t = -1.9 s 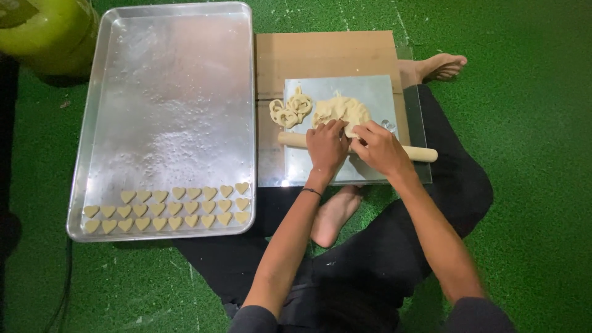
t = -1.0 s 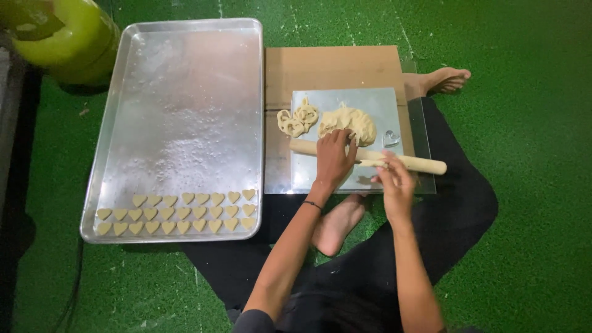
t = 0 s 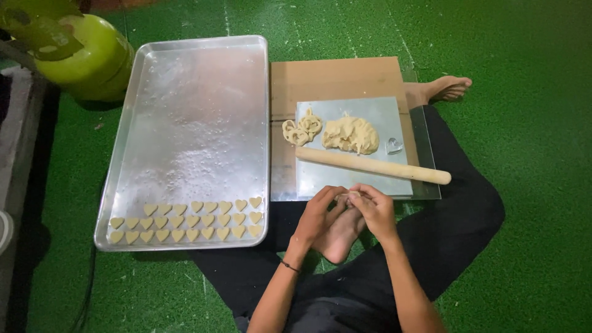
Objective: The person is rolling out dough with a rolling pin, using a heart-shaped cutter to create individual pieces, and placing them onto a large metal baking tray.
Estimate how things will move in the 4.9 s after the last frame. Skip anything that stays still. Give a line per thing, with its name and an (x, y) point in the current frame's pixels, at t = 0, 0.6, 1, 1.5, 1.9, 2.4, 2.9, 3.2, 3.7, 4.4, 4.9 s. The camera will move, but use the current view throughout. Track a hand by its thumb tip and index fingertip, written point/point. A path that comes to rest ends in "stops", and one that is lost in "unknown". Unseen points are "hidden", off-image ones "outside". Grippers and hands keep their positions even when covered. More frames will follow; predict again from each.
small piece of dough: (346, 195) (344, 197) (351, 196) (390, 192) (379, 199) (366, 198) (342, 205) (338, 205) (337, 204) (324, 200) (310, 202)
left hand: (345, 200)/(350, 189) (342, 198)/(345, 190) (346, 189)/(347, 184) (314, 145)/(321, 135) (329, 126)/(330, 121) (349, 188)/(354, 179) (342, 214)/(342, 202) (340, 212)/(340, 199) (338, 211)/(337, 200) (324, 205)/(324, 196) (320, 205)/(321, 203)
right hand: (349, 196)/(351, 187) (347, 201)/(348, 193) (355, 204)/(357, 196) (390, 200)/(391, 191) (383, 206)/(386, 193) (373, 205)/(381, 184) (349, 211)/(348, 202) (345, 211)/(347, 201) (345, 212)/(346, 202) (371, 189)/(367, 184) (349, 159)/(350, 148)

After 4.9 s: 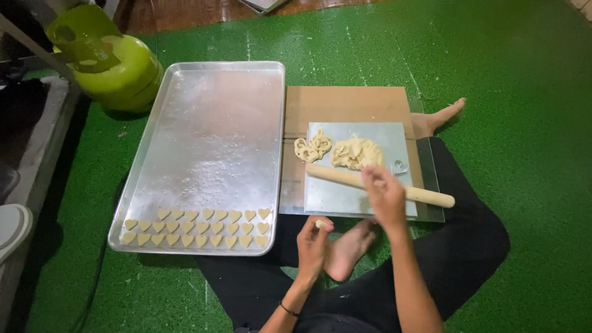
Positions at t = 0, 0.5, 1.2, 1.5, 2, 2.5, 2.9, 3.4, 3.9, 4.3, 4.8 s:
small piece of dough: (322, 224) (334, 226) (340, 233) (340, 239) (350, 236) (341, 234) (339, 232) (326, 233) (320, 237) (319, 236) (325, 211)
left hand: (332, 227)/(333, 225) (341, 232)/(341, 213) (346, 237)/(343, 229) (339, 238)/(343, 216) (345, 246)/(346, 236) (343, 241)/(342, 227) (343, 238)/(341, 227) (326, 232)/(333, 227) (319, 233)/(328, 231) (319, 234)/(327, 230) (333, 207)/(334, 200)
right hand: (362, 183)/(364, 173) (340, 241)/(341, 224) (349, 244)/(346, 230) (347, 249)/(344, 243) (354, 243)/(351, 233) (347, 249)/(349, 230) (344, 246)/(343, 234) (332, 234)/(332, 231) (353, 165)/(356, 155) (346, 162)/(353, 162) (348, 164)/(352, 157)

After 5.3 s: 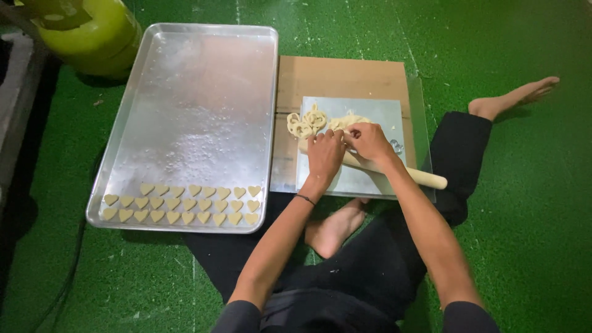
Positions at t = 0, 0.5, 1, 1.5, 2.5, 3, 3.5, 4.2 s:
small piece of dough: hidden hidden hidden (329, 194) (332, 204) (332, 212) (327, 181) hidden
left hand: (341, 145)/(340, 137) (340, 141)/(337, 138) (340, 144)/(337, 133) (329, 195)/(329, 179) (333, 207)/(332, 194) (333, 216)/(334, 198) (335, 182)/(333, 176) (342, 146)/(338, 134)
right hand: (347, 137)/(348, 137) (347, 139)/(348, 140) (360, 139)/(358, 135) (342, 196)/(338, 193) (333, 210)/(338, 197) (335, 212)/(338, 203) (345, 145)/(346, 139) (341, 131)/(345, 132)

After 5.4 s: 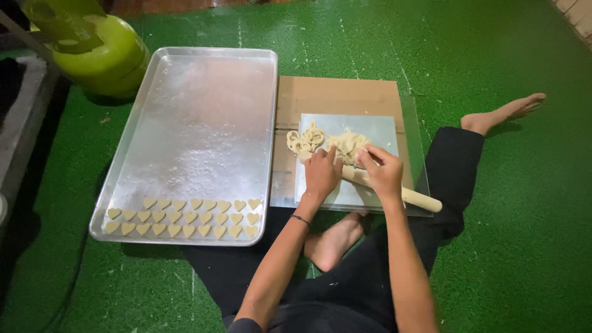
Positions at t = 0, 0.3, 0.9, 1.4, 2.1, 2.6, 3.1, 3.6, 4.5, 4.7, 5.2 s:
small piece of dough: hidden (340, 196) (336, 210) (330, 215) (340, 217) (335, 218) (338, 224) (332, 236) (330, 229) (332, 228) (334, 233)
left hand: (341, 163)/(335, 148) (343, 199)/(340, 187) (335, 218)/(336, 203) (333, 217)/(334, 205) (341, 223)/(343, 210) (339, 226)/(338, 214) (337, 226)/(339, 216) (331, 227)/(331, 212) (335, 234)/(335, 221) (334, 235)/(333, 217) (342, 241)/(341, 224)
right hand: (356, 157)/(358, 152) (351, 198)/(356, 193) (339, 216)/(345, 214) (335, 222)/(339, 209) (344, 221)/(345, 218) (341, 226)/(342, 221) (345, 227)/(344, 225) (333, 243)/(335, 238) (333, 237)/(334, 232) (334, 236)/(336, 231) (341, 236)/(342, 232)

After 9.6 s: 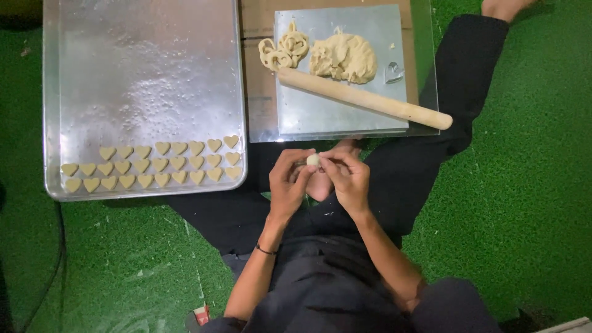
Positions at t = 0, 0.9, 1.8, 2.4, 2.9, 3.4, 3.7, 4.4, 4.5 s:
small piece of dough: (314, 161) hidden hidden hidden hidden hidden hidden hidden (300, 186)
left hand: (316, 166)/(313, 150) (287, 177)/(310, 130) (259, 178)/(293, 133) (251, 180)/(289, 137) (261, 174)/(300, 138) (257, 166)/(300, 136) (275, 176)/(305, 141) (311, 180)/(317, 143) (296, 157)/(309, 135)
right hand: (322, 161)/(322, 156) (326, 228)/(299, 165) (290, 243)/(274, 178) (286, 240)/(268, 175) (288, 235)/(267, 182) (277, 207)/(276, 165) (285, 241)/(271, 178) (292, 205)/(286, 178) (297, 196)/(293, 177)

